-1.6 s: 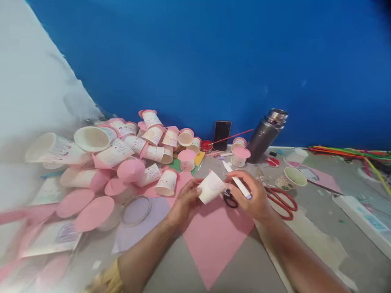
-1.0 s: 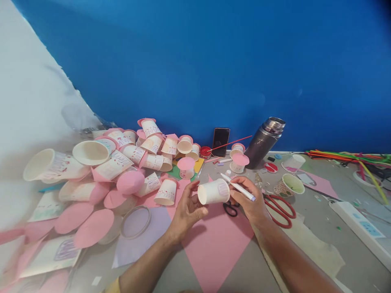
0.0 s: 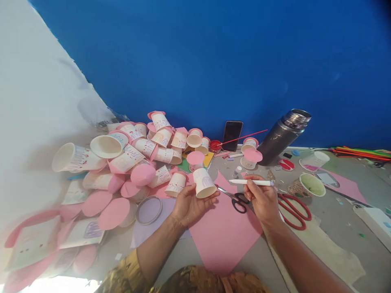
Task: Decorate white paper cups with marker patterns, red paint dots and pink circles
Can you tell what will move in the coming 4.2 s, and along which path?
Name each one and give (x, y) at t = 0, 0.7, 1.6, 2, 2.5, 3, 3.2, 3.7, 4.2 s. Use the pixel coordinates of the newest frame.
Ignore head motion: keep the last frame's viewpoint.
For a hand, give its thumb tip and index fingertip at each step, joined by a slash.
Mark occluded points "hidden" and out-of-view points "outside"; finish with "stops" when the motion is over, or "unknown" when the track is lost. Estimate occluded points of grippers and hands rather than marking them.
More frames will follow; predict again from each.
white paper cup: (204, 183) (203, 181) (208, 184) (204, 186) (203, 186) (206, 190) (205, 192) (203, 190) (207, 194)
white marker with pale purple end: (252, 182) (218, 186) (224, 198) stops
white marker with purple end: hidden (259, 189) (251, 187) (254, 197) (241, 191) (242, 194) (244, 193) (231, 199) (243, 202)
left hand: (197, 183)/(213, 185) (198, 182)/(206, 181) (200, 181)/(213, 183) (200, 184)/(210, 188) (197, 181)/(210, 186) (201, 185)/(212, 187) (201, 184)/(211, 186) (199, 183)/(208, 184) (204, 187)/(208, 187)
right hand: (248, 179)/(245, 179) (218, 211)/(216, 192) (261, 195)/(256, 188) (256, 198)/(246, 191) (236, 191)/(230, 190) (236, 193)/(235, 194) (237, 192)/(234, 193) (227, 197)/(222, 194) (237, 202)/(235, 201)

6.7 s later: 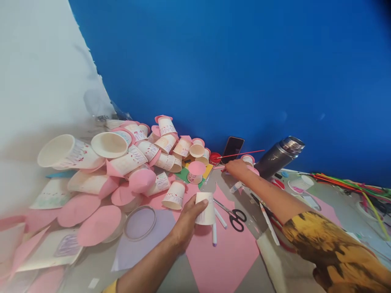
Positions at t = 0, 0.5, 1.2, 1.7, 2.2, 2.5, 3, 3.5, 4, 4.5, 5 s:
white paper cup: (205, 208) (196, 201) (199, 200) (207, 209) (206, 210) (206, 209) (208, 212) (206, 210) stops
white marker with purple end: (214, 231) (214, 231) (256, 215) (234, 225) (237, 226) (239, 226) (243, 226) (244, 224) (244, 223) (244, 220) (245, 219)
left hand: (208, 200)/(209, 202) (196, 194)/(197, 189) (198, 192)/(201, 193) (212, 202)/(210, 205) (211, 202)/(209, 206) (208, 201)/(209, 206) (206, 200)/(216, 204) (203, 199)/(215, 202) (200, 194)/(216, 202) (199, 195)/(216, 204) (203, 197)/(216, 203)
right hand: (225, 175)/(225, 168) (223, 201)/(220, 202) (243, 213)/(244, 215) (228, 225)/(225, 224) (230, 226)/(227, 227) (232, 225)/(229, 227) (236, 224)/(232, 225) (237, 222)/(234, 225) (236, 222)/(234, 225) (237, 221)/(235, 225) (238, 218)/(236, 222)

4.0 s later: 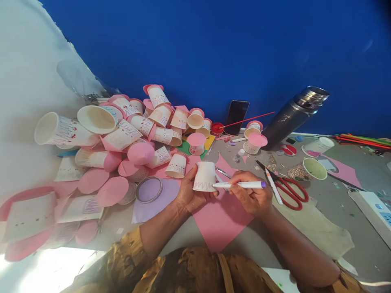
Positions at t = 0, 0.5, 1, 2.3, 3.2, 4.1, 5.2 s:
white paper cup: (205, 177) (208, 176) (210, 175) (215, 177) (213, 175) (216, 180) (203, 195)
white marker with purple end: (239, 185) (240, 182) (242, 181) (241, 180) (240, 182) (245, 174) (237, 185)
left hand: (198, 163)/(215, 169) (198, 164)/(214, 170) (202, 165)/(214, 169) (201, 165)/(216, 170) (201, 166)/(213, 171) (206, 167)/(212, 167) (212, 173)/(206, 168)
right hand: (231, 184)/(229, 187) (233, 183)/(230, 187) (234, 180)/(232, 184) (233, 181)/(229, 185) (234, 180)/(232, 185) (239, 172)/(238, 177) (230, 184)/(229, 188)

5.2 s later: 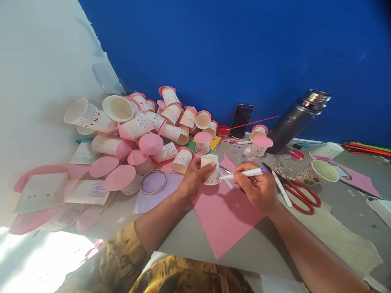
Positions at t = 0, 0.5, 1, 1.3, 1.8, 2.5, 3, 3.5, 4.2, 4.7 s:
white paper cup: (210, 169) (235, 177) (235, 177) (247, 171) (237, 164) (225, 154) (220, 163) (227, 173) (225, 172) (224, 172)
white marker with purple end: (243, 173) (239, 176) (264, 153) (263, 154) (252, 154) (284, 137) (254, 178) stops
long red paintbrush: (251, 123) (251, 123) (251, 123) (251, 123) (251, 123) (251, 123) (251, 123) (251, 123) (248, 118) (246, 113)
left hand: (218, 163)/(212, 161) (216, 168)/(217, 161) (224, 175)/(226, 177) (228, 178)/(229, 180) (221, 165)/(215, 170) (213, 161)/(212, 162) (212, 164)/(212, 165) (217, 171)/(218, 172) (218, 170)/(216, 173) (216, 170)/(214, 173)
right hand: (236, 173)/(235, 178) (234, 171)/(236, 177) (259, 149)/(253, 152) (256, 150)/(248, 149) (240, 160)/(245, 147) (271, 152)/(273, 136) (256, 178)/(254, 175) (259, 141)/(258, 149) unknown

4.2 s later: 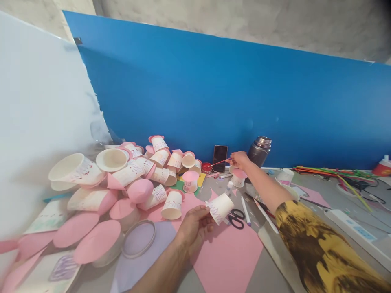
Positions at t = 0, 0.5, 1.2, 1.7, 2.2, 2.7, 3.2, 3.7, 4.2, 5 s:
white paper cup: (221, 208) (219, 208) (212, 197) (210, 191) (208, 188) (218, 190) (217, 190) (214, 191) stops
long red paintbrush: (226, 156) (224, 153) (235, 147) (257, 179) (262, 188) (265, 186) (269, 184) (262, 195) stops
left hand: (212, 208)/(211, 212) (210, 209)/(209, 213) (204, 204)/(204, 207) (202, 203)/(201, 201) (207, 207)/(206, 211) (206, 209)/(212, 217) (209, 210)/(209, 214) (213, 202)/(206, 210) stops

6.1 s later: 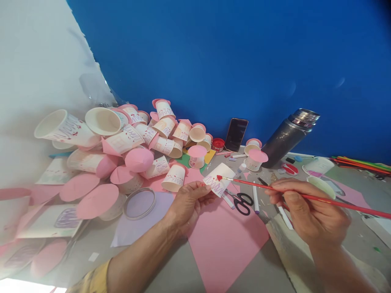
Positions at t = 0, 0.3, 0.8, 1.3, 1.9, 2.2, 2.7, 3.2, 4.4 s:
long red paintbrush: (290, 193) (288, 194) (292, 193) (288, 195) (290, 194) (292, 195) (294, 194) (291, 196) (307, 185)
left hand: (216, 187)/(210, 191) (215, 186)/(210, 190) (206, 185)/(208, 184) (205, 186)/(208, 183) (206, 186)/(210, 183) (206, 186)/(210, 183) (205, 185)/(209, 183) (204, 182)/(207, 180) (205, 184)/(208, 184)
right hand: (285, 192)/(275, 189) (284, 195)/(273, 190) (289, 194)/(281, 188) (281, 195)/(271, 192) (286, 193)/(276, 190) (287, 193)/(278, 191) (291, 194)/(282, 189) (286, 197)/(278, 194) (308, 185)/(292, 182)

